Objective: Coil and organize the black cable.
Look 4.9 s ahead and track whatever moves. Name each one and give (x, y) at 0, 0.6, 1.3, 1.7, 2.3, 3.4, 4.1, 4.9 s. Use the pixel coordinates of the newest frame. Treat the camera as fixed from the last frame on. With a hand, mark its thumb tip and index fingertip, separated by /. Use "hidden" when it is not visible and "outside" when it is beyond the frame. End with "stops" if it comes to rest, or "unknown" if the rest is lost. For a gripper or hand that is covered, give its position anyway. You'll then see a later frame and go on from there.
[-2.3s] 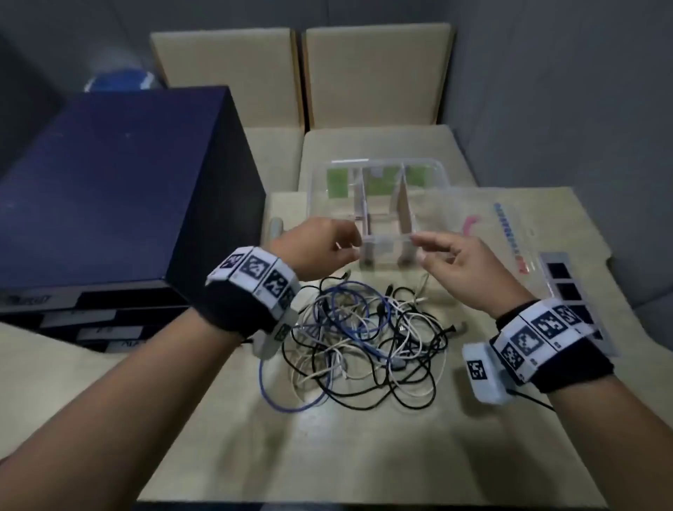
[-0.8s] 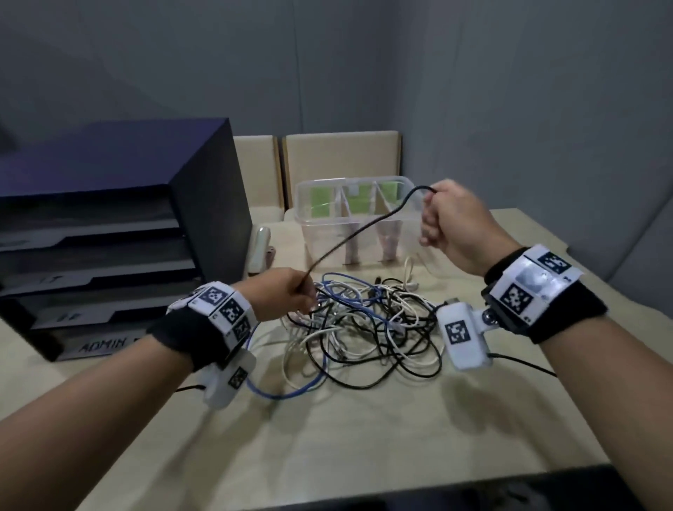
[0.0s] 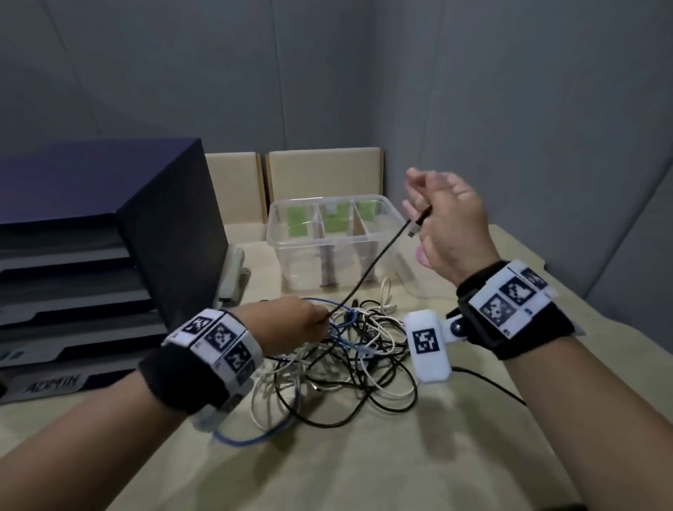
black USB cable: (376, 263) (388, 212) (374, 225) (452, 225) (395, 240) (397, 250) (384, 267) (411, 266)
tangle of white and blue cables: (336, 358) (336, 358) (336, 358) (336, 358) (342, 337) (347, 360) (346, 358) (343, 352)
left hand: (324, 324)/(313, 332) (348, 268)/(347, 278) (345, 205)/(346, 213) (373, 307)/(367, 319) (371, 216)/(372, 218) (358, 272)/(360, 278) (356, 266)/(360, 269) (366, 322)/(362, 326)
right hand: (431, 173)/(415, 180) (420, 182)/(412, 215) (399, 237)/(389, 274) (484, 175)/(468, 195) (399, 251)/(409, 282) (403, 235)/(410, 265) (396, 252)/(394, 273) (413, 221)/(395, 234)

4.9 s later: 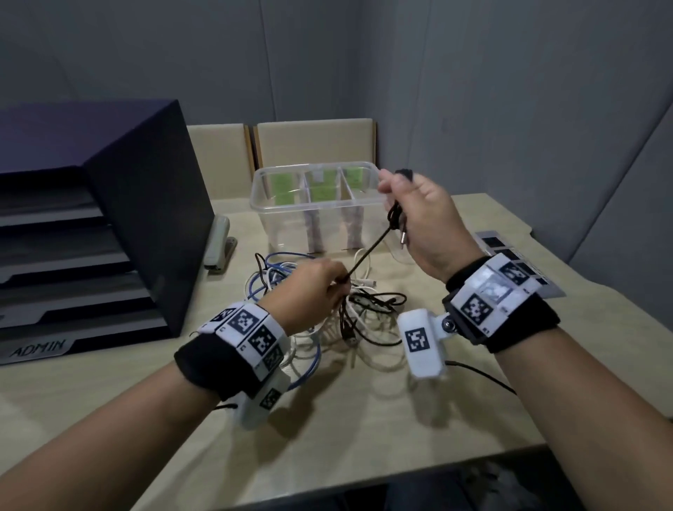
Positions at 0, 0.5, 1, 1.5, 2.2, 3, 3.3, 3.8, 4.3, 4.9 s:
black USB cable: (391, 221) (368, 227) (394, 212) (415, 177) (417, 167) (349, 230) (343, 231) (348, 240) (344, 234) (365, 226)
tangle of white and blue cables: (326, 311) (324, 307) (342, 297) (348, 297) (341, 300) (323, 300) (316, 294) (320, 293) (313, 289) (337, 310)
left hand: (349, 282)/(345, 286) (351, 277)/(350, 267) (349, 266)/(347, 259) (351, 260)/(346, 246) (388, 269)/(385, 264) (320, 229)/(326, 235) (319, 243)/(320, 247) (322, 254)/(318, 253) (306, 219)/(306, 224) (304, 201)/(303, 213)
right hand: (394, 176)/(376, 190) (361, 232)/(362, 246) (387, 210)/(388, 225) (420, 169)/(414, 179) (442, 138)/(436, 162) (336, 269)/(350, 264) (341, 244)/(359, 259) (345, 254)/(356, 266) (336, 257)/(349, 267) (374, 202)/(387, 232)

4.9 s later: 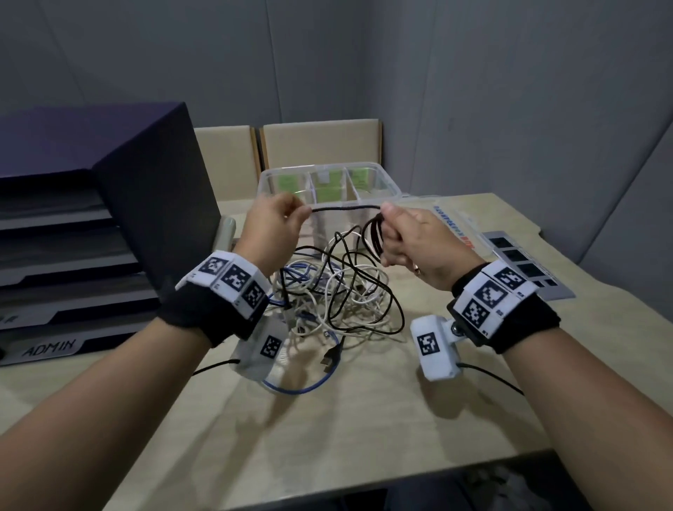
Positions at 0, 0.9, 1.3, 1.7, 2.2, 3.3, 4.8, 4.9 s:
black USB cable: (370, 227) (379, 223) (385, 239) (369, 245) (367, 259) (384, 257) (397, 244) (401, 244)
left hand: (309, 202)/(308, 214) (343, 201)/(347, 212) (361, 218)/(385, 229) (368, 207)/(367, 240) (369, 222)/(362, 247) (365, 226)/(373, 233) (381, 255)/(384, 244) (381, 259)/(383, 244)
right hand: (380, 203)/(392, 233) (385, 201)/(380, 236) (398, 179)/(396, 226) (377, 217)/(365, 222) (377, 245)/(361, 241) (391, 244)/(386, 233) (403, 222)/(380, 210) (396, 223)/(382, 209)

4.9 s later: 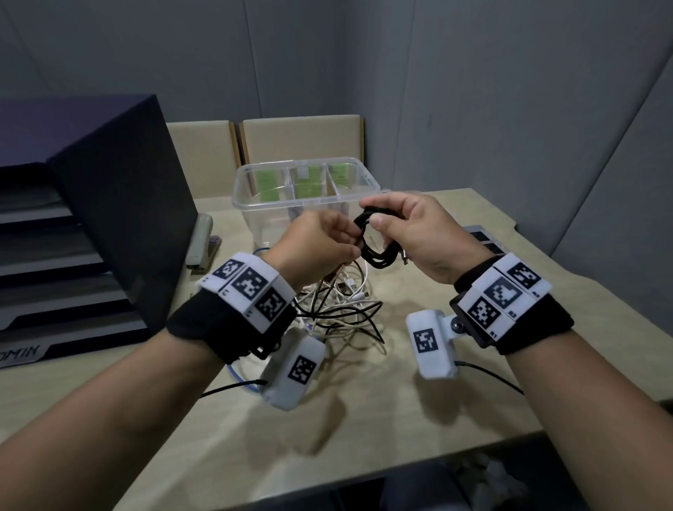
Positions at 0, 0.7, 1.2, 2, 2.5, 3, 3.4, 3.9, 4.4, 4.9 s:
black USB cable: (379, 238) (376, 247) (370, 224) (356, 223) (354, 232) (365, 224) (361, 226) (362, 225) (360, 236) (372, 224)
left hand: (358, 254)/(360, 239) (332, 225)/(338, 208) (339, 209)/(336, 213) (355, 217)/(341, 210) (348, 241)/(341, 225) (360, 218)/(358, 222) (358, 218)/(351, 218) (365, 221)/(357, 213) (357, 238)/(351, 233) (370, 244)/(379, 240)
right hand: (373, 218)/(359, 204) (387, 235)/(366, 222) (387, 216)/(378, 201) (377, 223)/(367, 222) (367, 238)/(366, 241) (362, 238)/(354, 227) (359, 245)/(351, 235) (379, 229)/(390, 208) (373, 233)/(375, 219) (387, 221)/(396, 210)

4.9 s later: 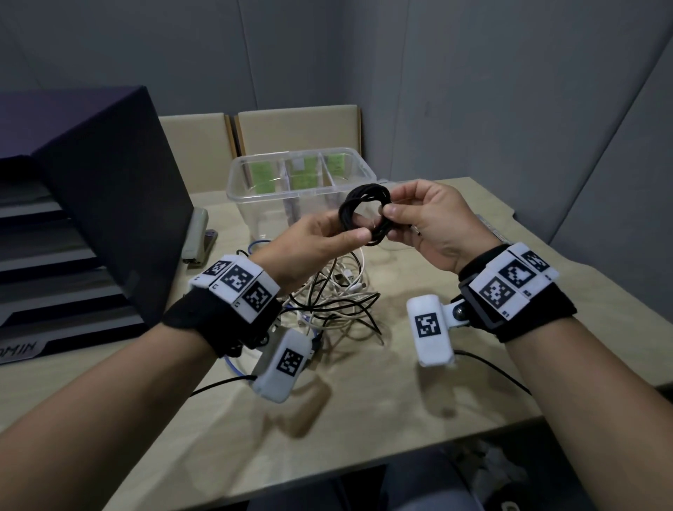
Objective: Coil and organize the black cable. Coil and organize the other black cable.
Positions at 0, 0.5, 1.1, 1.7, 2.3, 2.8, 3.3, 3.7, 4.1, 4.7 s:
black USB cable: (366, 214) (361, 227) (355, 250) (355, 250) (365, 234) (370, 233) (378, 253) (419, 279) stops
black USB cable: (339, 303) (339, 303) (339, 303) (339, 303) (339, 303) (339, 303) (339, 303) (355, 311) (347, 283) (329, 227)
tangle of white and blue cables: (324, 293) (324, 293) (324, 293) (324, 293) (324, 293) (324, 293) (324, 293) (324, 293) (328, 297) (292, 294)
left hand: (365, 234)/(373, 229) (355, 229)/(376, 245) (348, 216)/(346, 248) (350, 222)/(340, 241) (353, 203)/(362, 218) (356, 202)/(361, 225) (360, 221)/(361, 236) (355, 307)/(349, 303) (338, 260)/(343, 243) (294, 185)/(291, 176)
right hand: (382, 211)/(390, 198) (376, 224)/(372, 207) (394, 241)/(375, 232) (378, 235)/(378, 239) (370, 222)/(386, 220) (372, 232)/(391, 214) (388, 246)/(387, 239) (429, 276)/(435, 272) (444, 271)/(448, 272) (345, 244)/(344, 250)

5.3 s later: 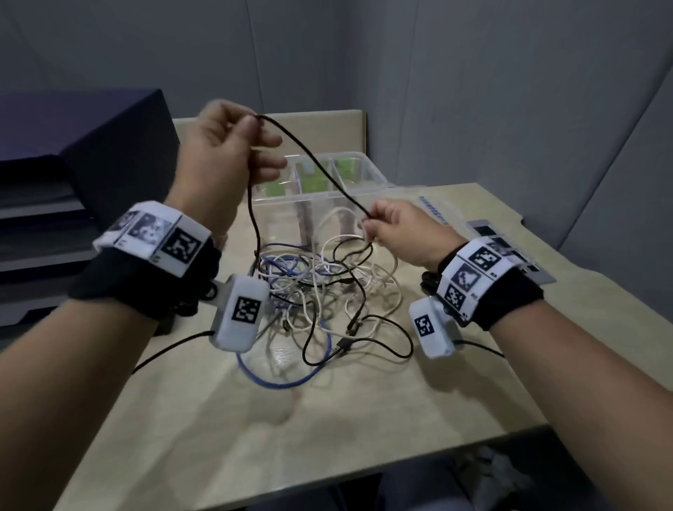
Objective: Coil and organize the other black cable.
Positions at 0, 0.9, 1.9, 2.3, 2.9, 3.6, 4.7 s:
black USB cable: (310, 158) (357, 118) (331, 107) (347, 153) (314, 69) (348, 156) (367, 193)
left hand: (248, 119)/(259, 121) (304, 164)/(310, 185) (265, 188)/(267, 187) (324, 154)/(328, 173) (206, 87)/(228, 105) (321, 154)/(332, 175) (358, 227)/(358, 236)
right hand: (364, 223)/(361, 231) (392, 146)/(383, 148) (413, 98)/(399, 95) (360, 173)/(350, 174) (386, 187)/(380, 193) (361, 196)/(354, 200) (392, 151)/(385, 177)

